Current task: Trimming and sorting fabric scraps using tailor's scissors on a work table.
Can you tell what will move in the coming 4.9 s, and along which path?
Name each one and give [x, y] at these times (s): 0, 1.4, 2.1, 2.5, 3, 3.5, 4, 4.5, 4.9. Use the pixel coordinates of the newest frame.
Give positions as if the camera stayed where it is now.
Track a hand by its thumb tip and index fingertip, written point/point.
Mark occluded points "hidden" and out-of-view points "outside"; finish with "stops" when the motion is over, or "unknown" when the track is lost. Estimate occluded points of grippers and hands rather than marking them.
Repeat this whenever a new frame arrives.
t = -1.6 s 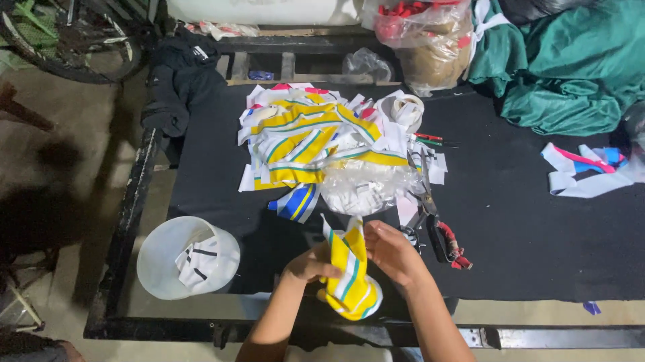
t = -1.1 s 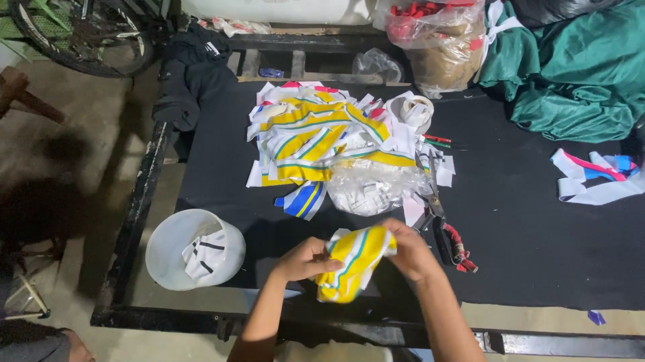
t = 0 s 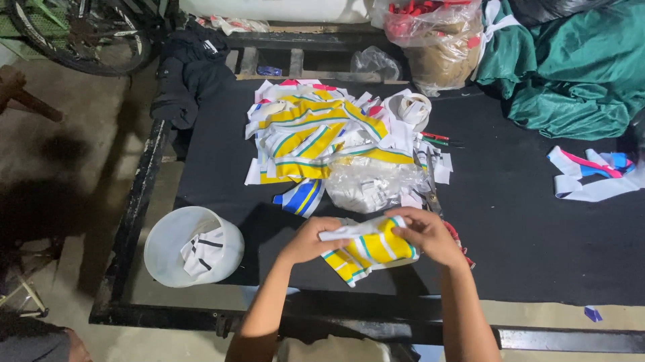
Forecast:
yellow striped fabric piece: [370, 248] [360, 187] [358, 187] [357, 185] [358, 190] [362, 183] [359, 183] [353, 186] [358, 185]
clear plastic bag of white labels: [372, 184] hidden [390, 182] [389, 190] [390, 192] [385, 195] [379, 192] [379, 187] [384, 176]
left hand: [352, 241]/[344, 246] [338, 173]/[326, 168] [330, 176]/[318, 175] [340, 188]/[329, 187] [340, 187]/[328, 169] [376, 188]/[375, 174] [373, 190]/[368, 164] [375, 182]/[370, 159] [362, 155]/[357, 152]
right hand: [394, 234]/[385, 216] [382, 178]/[391, 158] [386, 180]/[393, 166] [407, 179]/[413, 162] [399, 168]/[403, 163] [392, 179]/[390, 186] [382, 170]/[398, 162] [375, 198]/[388, 176] [363, 193]/[374, 179]

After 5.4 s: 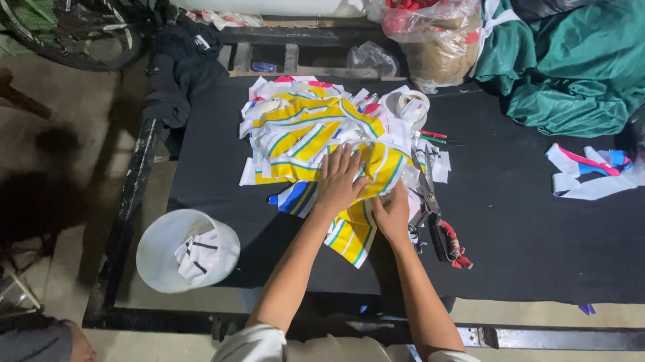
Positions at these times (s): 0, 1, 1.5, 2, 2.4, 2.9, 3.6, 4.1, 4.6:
yellow striped fabric piece: [365, 191] [368, 217] [367, 240] stops
clear plastic bag of white labels: [380, 175] [372, 173] [376, 183] [372, 187] [368, 185] [372, 188] stops
left hand: [368, 174]/[360, 149] [365, 205]/[359, 209] [360, 200]/[365, 187] [355, 180]/[359, 175] [343, 175]/[341, 167] [359, 188]/[354, 189] [358, 189]/[354, 192] [359, 203]/[357, 195] [379, 232]/[373, 198]
right hand: [372, 191]/[389, 173] [415, 195]/[415, 191] [396, 212]/[401, 189] [391, 197]/[390, 186] [391, 197]/[392, 186] [393, 194]/[395, 186] [383, 197]/[382, 194] [386, 197]/[385, 188] [384, 205]/[383, 194]

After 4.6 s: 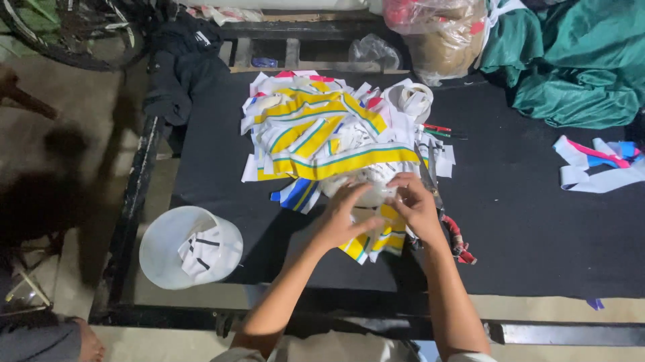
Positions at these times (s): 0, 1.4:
yellow striped fabric piece: [373, 231] [365, 253]
left hand: [381, 225]/[375, 190] [350, 250]/[358, 240]
right hand: [386, 198]/[385, 186] [397, 236]/[384, 238]

